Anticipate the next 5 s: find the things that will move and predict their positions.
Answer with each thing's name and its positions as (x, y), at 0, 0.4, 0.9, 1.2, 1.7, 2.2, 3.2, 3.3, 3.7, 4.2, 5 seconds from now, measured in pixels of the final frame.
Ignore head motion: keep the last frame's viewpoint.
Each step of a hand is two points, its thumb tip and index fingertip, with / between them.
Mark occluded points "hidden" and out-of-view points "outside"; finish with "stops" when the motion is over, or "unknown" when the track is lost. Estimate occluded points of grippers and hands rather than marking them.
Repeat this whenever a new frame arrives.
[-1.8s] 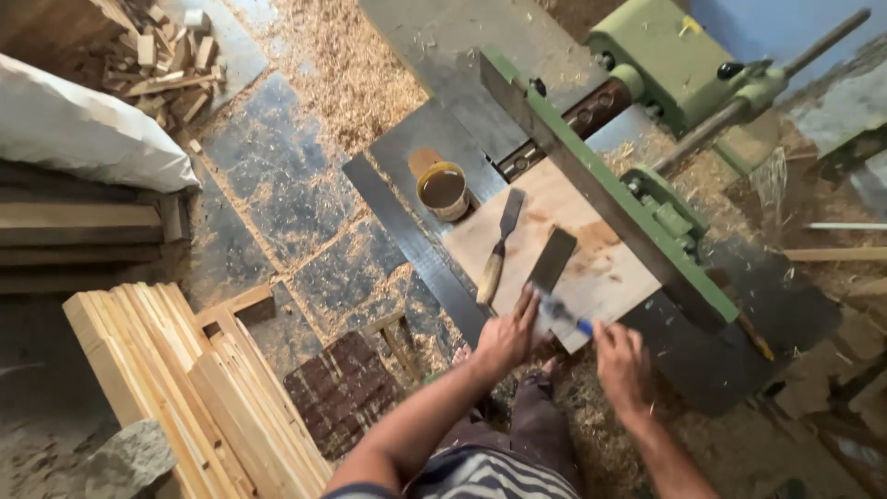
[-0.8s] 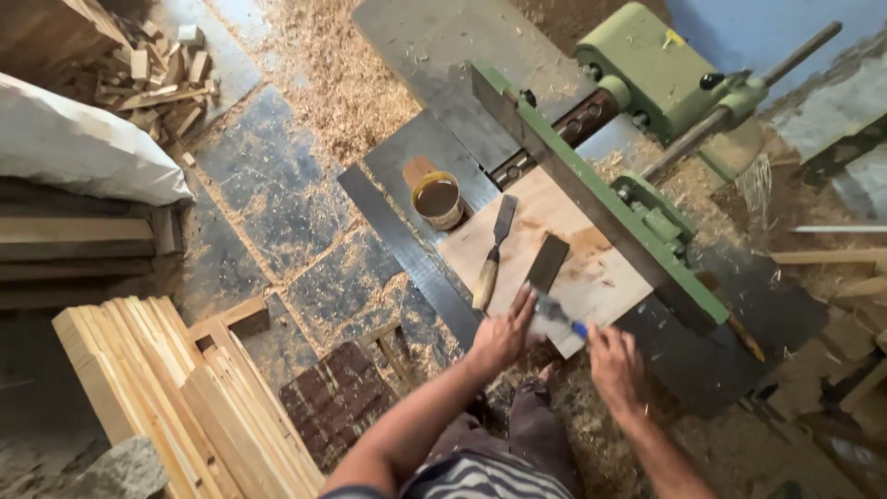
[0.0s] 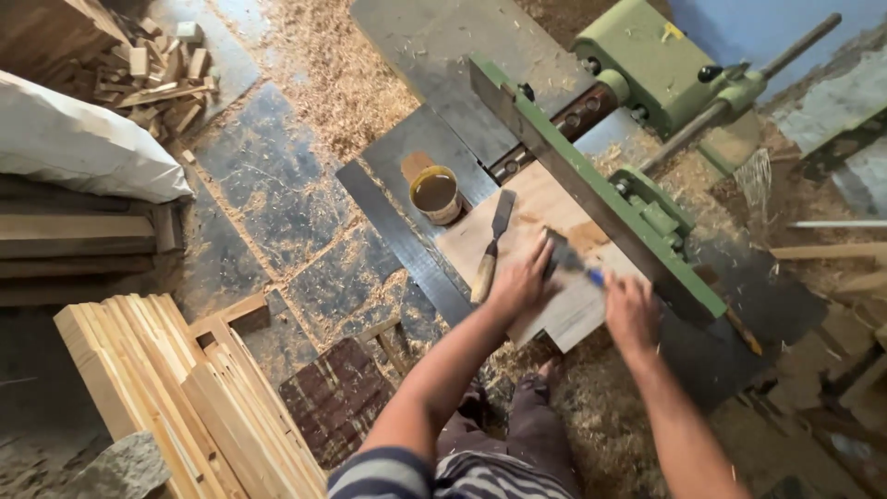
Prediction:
blue-handled chisel: (582, 269) (583, 274) (570, 288) (566, 289) (567, 282) (569, 278) (568, 282) (560, 301) (569, 271) (569, 268) (561, 307)
left hand: (561, 286)/(546, 239) (561, 277)/(549, 239) (556, 303)/(557, 266) (561, 310)/(548, 262) (562, 297)/(548, 248) (564, 295)/(549, 244) (558, 295)/(547, 251) (545, 317)/(541, 274) (560, 287)/(548, 241) (560, 286)/(547, 243) (556, 323)/(546, 275)
right hand: (605, 295)/(606, 280) (604, 296)/(604, 277) (583, 313)/(580, 308) (576, 318)/(582, 291) (575, 309)/(583, 286) (579, 301)/(586, 280) (578, 306)/(585, 283) (573, 333)/(578, 310) (578, 298)/(585, 274) (578, 296)/(586, 271) (572, 334)/(579, 311)

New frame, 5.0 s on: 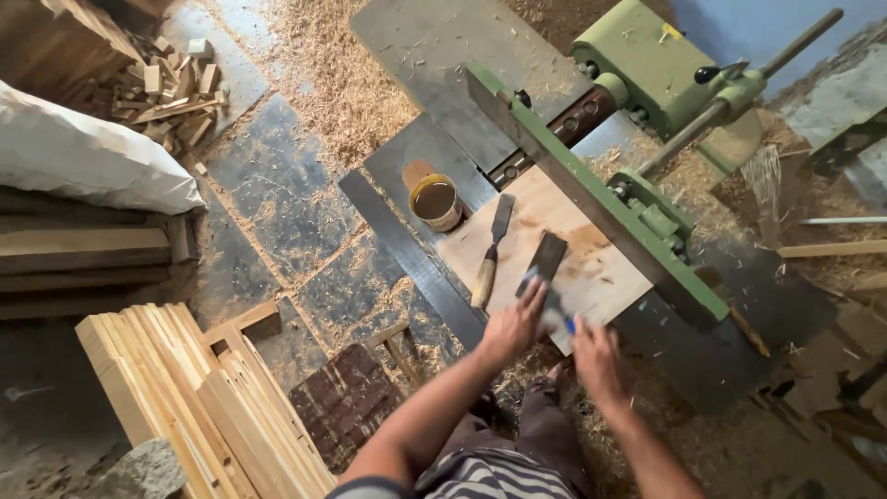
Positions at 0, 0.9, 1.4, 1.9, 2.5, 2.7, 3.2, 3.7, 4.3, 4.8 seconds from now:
blue-handled chisel: (560, 313) (560, 315) (558, 316) (562, 305) (554, 322) (571, 279) (570, 290) (573, 291) (575, 273) (571, 276)
left hand: (554, 329)/(543, 281) (549, 330)/(538, 287) (545, 332)/(534, 288) (552, 320)/(539, 275) (546, 334)/(534, 289) (562, 292)/(551, 245) (560, 307)/(548, 262) (561, 310)/(548, 263) (567, 294)/(550, 248) (561, 295)/(548, 249)
right hand: (571, 340)/(578, 316) (574, 343)/(579, 318) (572, 344)/(577, 318) (575, 329)/(578, 305) (565, 349)/(571, 325) (577, 306)/(585, 282) (584, 314)/(587, 289) (588, 314)/(589, 295) (586, 299)/(589, 273) (582, 302)/(587, 276)

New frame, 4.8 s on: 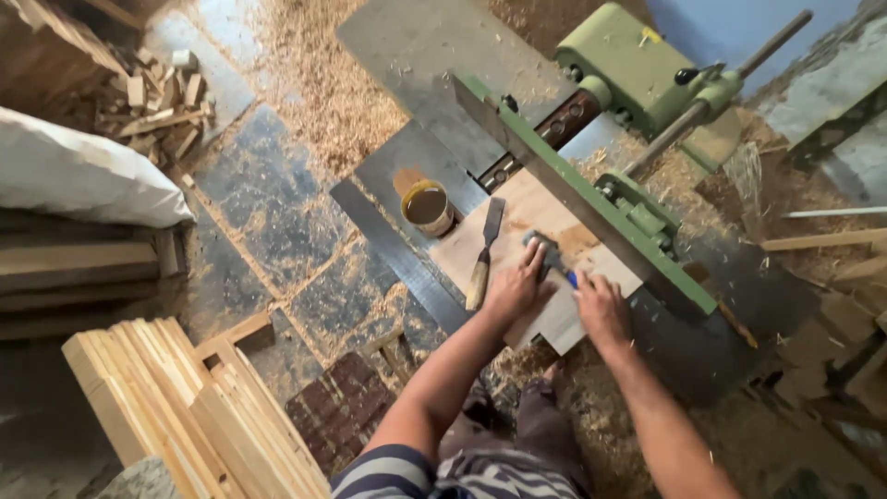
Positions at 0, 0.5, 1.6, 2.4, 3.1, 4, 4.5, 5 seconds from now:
blue-handled chisel: (563, 269) (566, 265) (583, 260) (574, 312) (587, 266) (570, 305) (581, 272) (580, 289)
left hand: (554, 288)/(539, 244) (559, 285)/(542, 239) (580, 284)/(561, 237) (571, 329)/(547, 286) (586, 283)/(561, 246) (569, 325)/(543, 287) (596, 308)/(594, 273) (575, 308)/(548, 271)
right hand: (575, 295)/(578, 269) (580, 289)/(582, 267) (597, 287)/(599, 262) (597, 327)/(592, 305) (604, 289)/(602, 268) (590, 330)/(584, 304) (607, 299)/(605, 270) (608, 315)/(603, 290)

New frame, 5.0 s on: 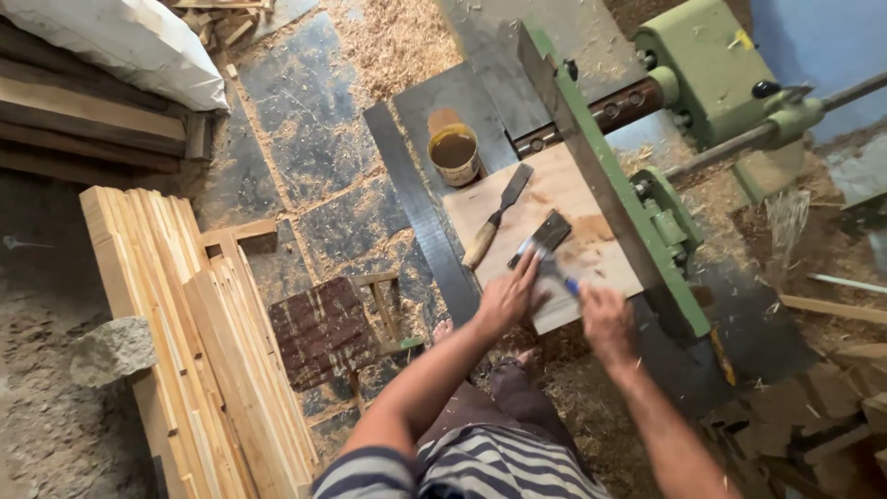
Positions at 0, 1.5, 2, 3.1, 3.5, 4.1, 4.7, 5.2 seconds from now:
blue-handled chisel: (560, 276) (575, 271) (582, 269) (560, 283) (579, 257) (580, 270) (563, 291) (570, 278)
left hand: (548, 293)/(534, 250) (561, 290)/(553, 245) (564, 277)/(562, 240) (551, 300)/(538, 257) (567, 270)/(556, 228) (571, 284)/(556, 241) (554, 307)/(543, 265) (564, 295)/(549, 248)
right hand: (581, 309)/(583, 284) (591, 309)/(594, 285) (596, 306)/(601, 281) (578, 322)/(582, 294) (596, 291)/(598, 264) (595, 304)/(598, 278) (585, 325)/(585, 299) (590, 309)/(593, 285)

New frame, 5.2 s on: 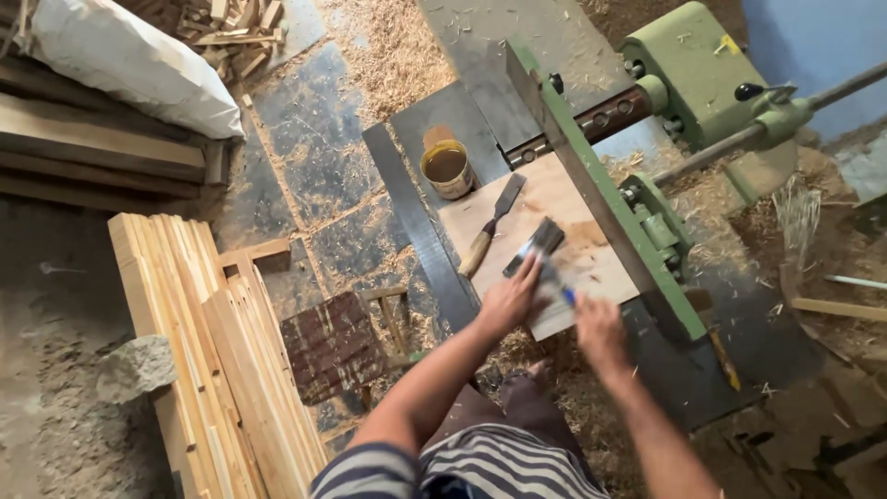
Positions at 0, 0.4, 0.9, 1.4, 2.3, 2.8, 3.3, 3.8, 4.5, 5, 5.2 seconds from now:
blue-handled chisel: (559, 284) (568, 254) (564, 253) (559, 256) (540, 283) (537, 293) (545, 288) (540, 298) (555, 261) stops
left hand: (552, 301)/(536, 255) (564, 275)/(548, 225) (557, 269)/(542, 222) (552, 281)/(540, 230) (536, 305)/(521, 253) (534, 313)/(519, 264) (543, 314)/(525, 262) (532, 316)/(521, 267) (551, 281)/(539, 228) (560, 306)/(559, 267) (551, 285)/(535, 243)
right hand: (581, 314)/(582, 290) (584, 287)/(588, 259) (576, 286)/(581, 259) (573, 294)/(578, 260) (559, 317)/(561, 291) (558, 323)/(559, 299) (561, 329)/(565, 301) (555, 332)/(559, 304) (566, 293)/(574, 266) (581, 294)/(580, 267) (581, 294)/(577, 269)

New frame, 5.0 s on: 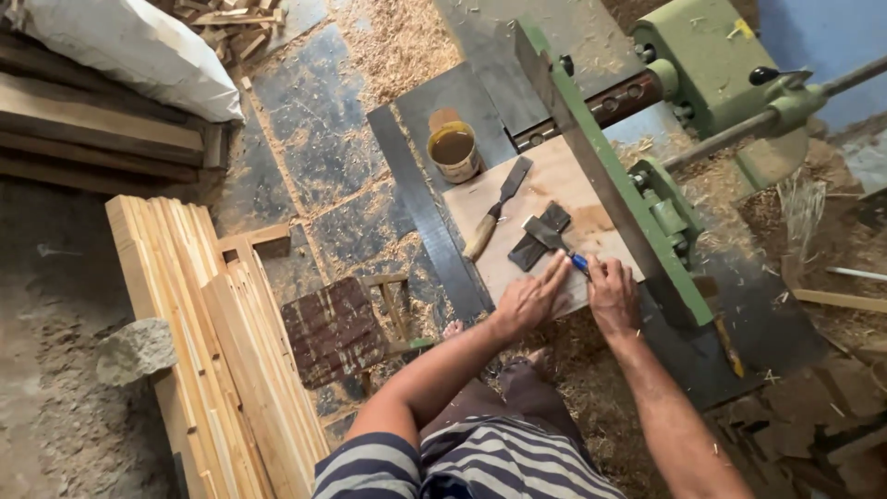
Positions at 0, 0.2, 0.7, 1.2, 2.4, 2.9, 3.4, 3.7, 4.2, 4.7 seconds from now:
blue-handled chisel: (567, 251) (566, 255) (579, 242) (581, 246) (562, 267) (552, 262) (547, 259) (546, 262) (557, 257) (551, 263)
left hand: (567, 294)/(567, 255) (558, 273)/(543, 230) (570, 262)/(557, 215) (575, 264)/(561, 219) (548, 287)/(550, 247) (538, 294)/(534, 243) (534, 295)/(530, 241) stops
right hand: (589, 283)/(588, 255) (589, 282)/(585, 257) (597, 277)/(599, 251) (600, 280)/(602, 253) (585, 300)/(587, 278) (575, 284)/(578, 266) (572, 280)/(573, 264) (572, 285)/(574, 267) (585, 276)/(589, 259) (577, 284)/(583, 270)

